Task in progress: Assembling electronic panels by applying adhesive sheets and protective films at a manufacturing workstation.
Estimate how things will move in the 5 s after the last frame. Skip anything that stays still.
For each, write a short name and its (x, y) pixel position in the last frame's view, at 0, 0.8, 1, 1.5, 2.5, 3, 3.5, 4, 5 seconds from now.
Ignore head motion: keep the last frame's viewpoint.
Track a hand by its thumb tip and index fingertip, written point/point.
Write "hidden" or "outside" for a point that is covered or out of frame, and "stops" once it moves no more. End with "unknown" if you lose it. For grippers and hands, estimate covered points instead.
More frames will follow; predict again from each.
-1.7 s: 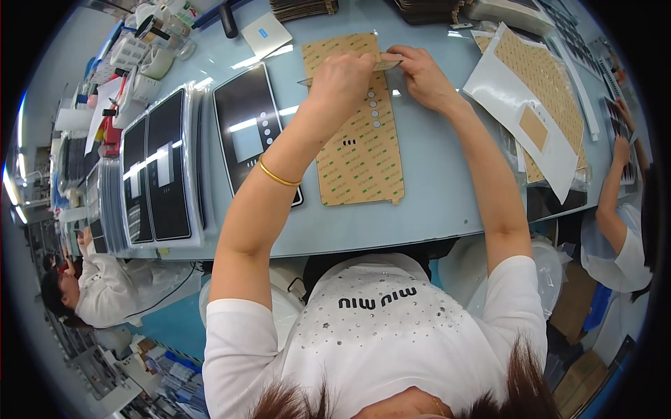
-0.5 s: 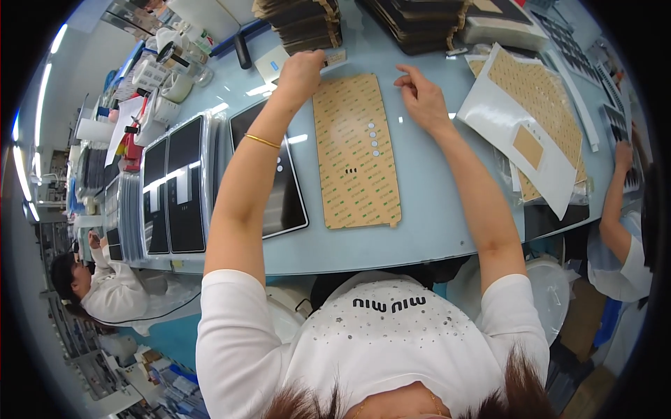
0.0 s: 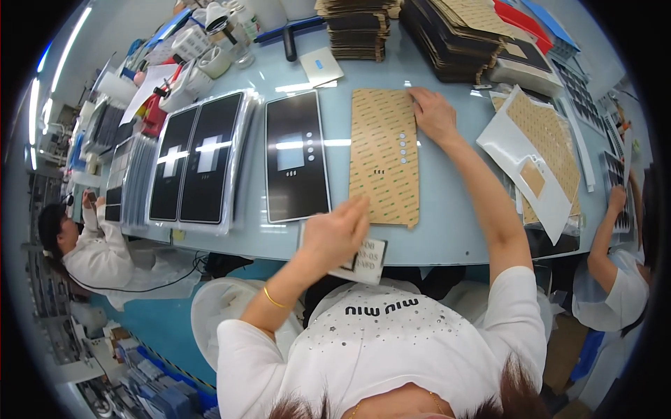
white printed scraper card: (348, 255) (348, 217) (356, 193) (294, 231) (430, 197) (424, 188) (446, 199) (418, 173) (460, 163)
panel with tan adhesive backing: (384, 155) (386, 142) (357, 113) outside (461, 4) stops
tan adhesive sheet with cutouts: (543, 141) (543, 141) (543, 141) (543, 141) (545, 137) (500, 152) (503, 144) (519, 158) (624, 162)
large white liner sheet with tan adhesive pieces: (529, 162) (529, 162) (529, 162) (529, 162) (539, 160) (495, 182) (499, 177) (473, 184) (501, 149)
left hand: (365, 217)/(365, 205) (362, 179)/(364, 179) (363, 144)/(375, 149) (289, 197)/(281, 172) (455, 161)/(456, 161) (450, 159)/(450, 155) (454, 160)/(455, 157) (429, 151)/(434, 149) (452, 128)/(441, 109)
right hand: (417, 100)/(411, 89) (427, 60)/(420, 54) (438, 126)/(425, 107) (512, 25)/(511, 14) (492, 157)/(491, 146) (458, 183)/(461, 166) (467, 159)/(466, 152) (541, 149)/(538, 153) unknown

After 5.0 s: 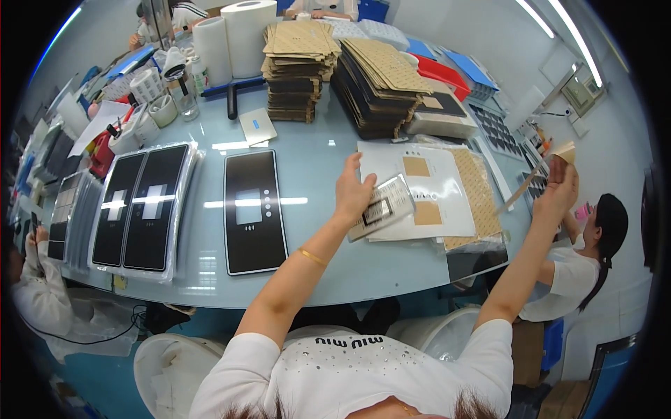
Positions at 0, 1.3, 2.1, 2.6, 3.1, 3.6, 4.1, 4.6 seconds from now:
white printed scraper card: (381, 208) (229, 259) (228, 299) (270, 299) (279, 314) (281, 304) (282, 309) (285, 302)
black panel with display window: (254, 209) (254, 209) (251, 233) (292, 225) (291, 214) stops
tan adhesive sheet with cutouts: (540, 173) (266, 154) (320, 139) (319, 160) (290, 210) (291, 215) stops
left hand: (372, 179)/(362, 163) (228, 206)/(216, 174) (240, 273)/(239, 240) (295, 276)/(283, 245) (272, 318)/(267, 316) (275, 303)/(267, 301) (278, 306)/(267, 305) (281, 299)/(269, 296)
right hand: (567, 165)/(564, 159) (306, 157)/(323, 108) (328, 146)/(355, 104) (345, 178)/(367, 139) (322, 214)/(330, 174) (324, 217)/(334, 178) stops

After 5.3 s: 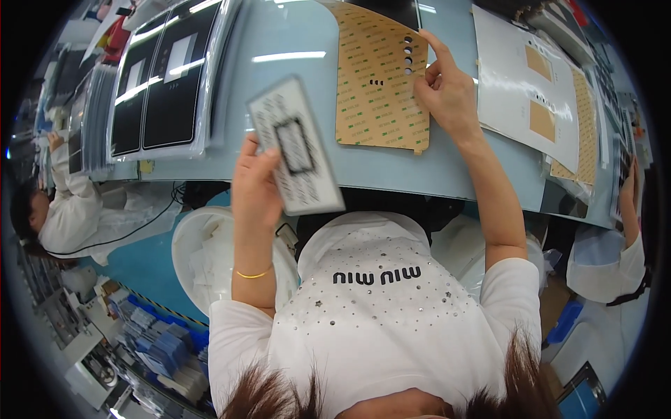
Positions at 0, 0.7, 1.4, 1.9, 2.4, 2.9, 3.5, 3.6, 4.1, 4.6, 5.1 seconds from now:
white printed scraper card: (295, 146) (353, 75) (325, 109) (396, 112) (409, 117) (384, 55) (370, 69) (376, 37) outside outside (340, 146)
left hand: (291, 151)/(290, 153) (335, 67)/(342, 66) (310, 112)/(325, 107) (381, 118)/(395, 115) (400, 127)/(406, 123) (392, 79)/(396, 75) (372, 88)/(375, 83) (377, 54)/(380, 51) outside outside (338, 161)/(348, 145)
right hand: (423, 79)/(424, 34) (420, 78)/(421, 32) (420, 77)/(418, 34) (424, 71)/(412, 31) (427, 67)/(417, 29) (439, 38)/(417, 18) (436, 36)/(421, 31) (437, 33)/(422, 26) (447, 26)/(441, 5) (457, 22)/(463, 3) (431, 13)/outside

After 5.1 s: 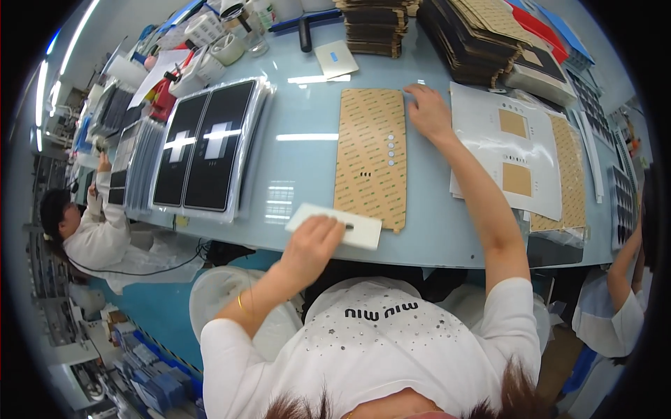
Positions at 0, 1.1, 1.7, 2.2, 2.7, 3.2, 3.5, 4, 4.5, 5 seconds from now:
white printed scraper card: (334, 226) (335, 154) (321, 155) (308, 154) (315, 151) (315, 148) (310, 148) (308, 148) (303, 152) (234, 256)
black panel with display window: (372, 157) (348, 81) outside (477, 4) stops
tan adhesive sheet with cutouts: (372, 157) (346, 81) outside (477, 4) stops
large white liner sheet with tan adhesive pieces: (506, 150) (506, 150) (506, 150) (506, 150) (552, 121) (590, 170) (590, 152) (588, 141) (547, 169) (547, 169)
left hand: (333, 238)/(340, 226) (318, 106)/(325, 112) (317, 112)/(325, 107) (313, 113)/(319, 107) (319, 116)/(326, 111) (318, 117)/(325, 110) (315, 117)/(323, 110) (315, 116)/(322, 109) (312, 120)/(318, 109) (222, 209)/(222, 200)
right hand: (415, 99)/(408, 87) (417, 144)/(411, 137) (529, 27)/(528, 27) (508, 159)/(503, 129) (563, 189)/(561, 182) (609, 198)/(611, 188) (633, 196)/(634, 185) (613, 195)/(616, 187) (567, 211)/(592, 221) (374, 167)/(357, 158)

